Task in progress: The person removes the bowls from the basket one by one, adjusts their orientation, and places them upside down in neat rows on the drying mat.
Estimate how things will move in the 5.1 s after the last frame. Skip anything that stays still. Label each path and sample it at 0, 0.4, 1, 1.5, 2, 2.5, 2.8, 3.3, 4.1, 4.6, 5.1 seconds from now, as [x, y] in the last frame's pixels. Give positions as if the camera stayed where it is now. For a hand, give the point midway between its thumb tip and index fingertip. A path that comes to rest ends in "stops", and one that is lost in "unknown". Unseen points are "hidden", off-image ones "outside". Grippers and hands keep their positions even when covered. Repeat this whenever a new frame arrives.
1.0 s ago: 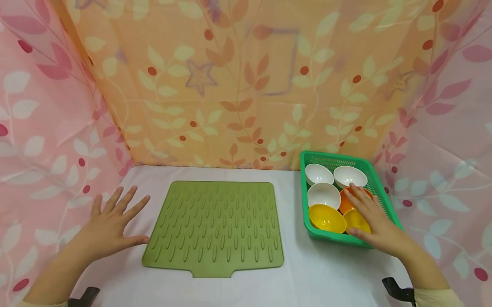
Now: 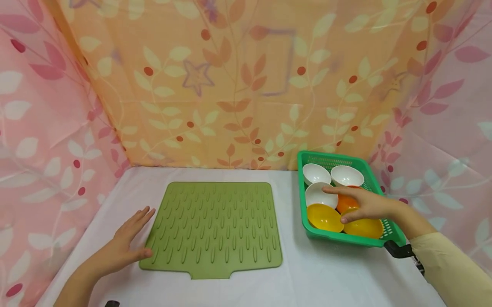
yellow bowl: [324, 218] [324, 218] [324, 218] [324, 219] [329, 205] [322, 189] [310, 184] [286, 192] [259, 222] [254, 226] [251, 227]
left hand: [151, 233] [149, 240] [149, 248] unknown
right hand: [332, 206] [328, 212] [326, 218] [325, 219] [329, 204] [321, 188] [309, 184] [283, 194] [256, 225] [251, 228] [248, 229]

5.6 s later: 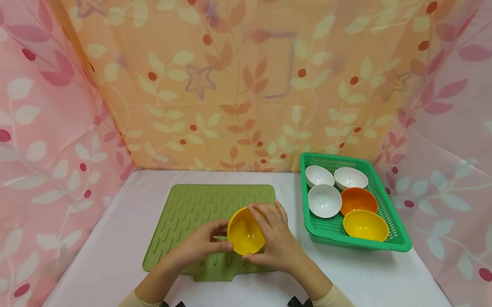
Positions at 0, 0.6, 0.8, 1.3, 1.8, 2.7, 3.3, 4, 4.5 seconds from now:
yellow bowl: [247, 232] [241, 221] [244, 225] [245, 226] [242, 226] [222, 212] [188, 194] [185, 199] [185, 199]
left hand: [233, 235] [230, 229] [232, 233] [231, 232] [229, 227] [211, 215] [179, 195] [176, 201] [182, 191]
right hand: [244, 234] [252, 217] [253, 219] [248, 224] [249, 222] [230, 213] [196, 194] [189, 201] [192, 199]

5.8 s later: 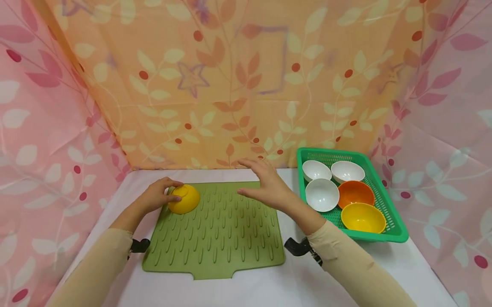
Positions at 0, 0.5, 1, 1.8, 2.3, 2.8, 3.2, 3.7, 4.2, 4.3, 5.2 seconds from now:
white bowl: [322, 195] [322, 195] [322, 195] [322, 195] [323, 202] [321, 205] [321, 203] [325, 182] [314, 180] [312, 181] [260, 226]
right hand: [236, 176] [299, 174] [321, 184] [325, 193] [327, 200] [322, 204] [322, 204] [326, 183] [315, 182] [312, 184] [259, 227]

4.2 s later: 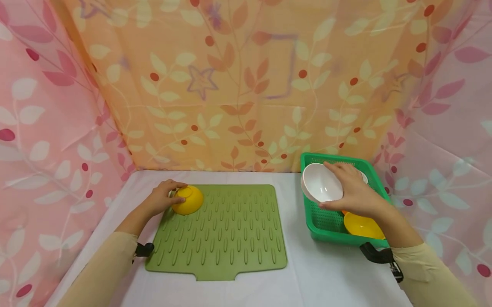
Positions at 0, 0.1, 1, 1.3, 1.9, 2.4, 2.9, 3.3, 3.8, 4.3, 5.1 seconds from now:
white bowl: [321, 183] [319, 185] [267, 227] [264, 229] [263, 227] [262, 226] [257, 224] [256, 224] [256, 226] [257, 222] [236, 207]
left hand: [184, 194] [184, 194] [182, 193] [201, 197] [243, 231] [248, 233] [244, 229] [244, 233] [243, 235] [242, 227] [225, 209]
right hand: [321, 186] [318, 188] [265, 229] [263, 231] [262, 230] [261, 229] [262, 225] [265, 221] [262, 226] [263, 223] [242, 209]

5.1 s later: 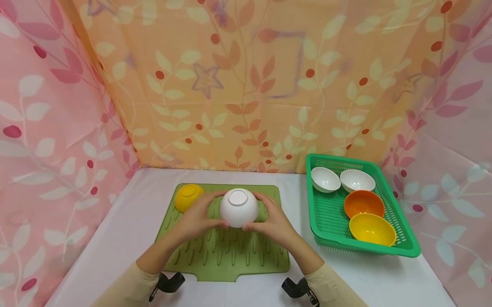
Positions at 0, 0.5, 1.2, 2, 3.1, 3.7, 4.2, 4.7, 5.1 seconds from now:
white bowl: [238, 208] [230, 193] [227, 198] stops
white bowl: [325, 180] [325, 180] [325, 180] [325, 180] [325, 180] [325, 180] [324, 180] [323, 180] [325, 166]
left hand: [228, 209] [220, 195] [219, 200] [227, 190] stops
right hand: [245, 210] [235, 195] [231, 200] [232, 199] [277, 163] [325, 169] [328, 180] [326, 181] [329, 166]

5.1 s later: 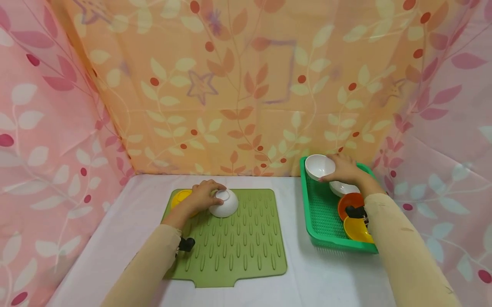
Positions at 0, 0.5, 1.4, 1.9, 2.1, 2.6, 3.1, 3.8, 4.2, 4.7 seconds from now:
white bowl: [320, 167] [323, 163] [281, 226] [269, 239] [267, 238] [264, 239] [264, 235] [259, 229] [263, 231] [263, 228]
left hand: [223, 197] [223, 196] [222, 195] [224, 191] [230, 201] [245, 231] [249, 239] [247, 237] [248, 241] [249, 234]
right hand: [322, 168] [325, 165] [284, 230] [271, 243] [268, 243] [264, 243] [265, 240] [267, 229] stops

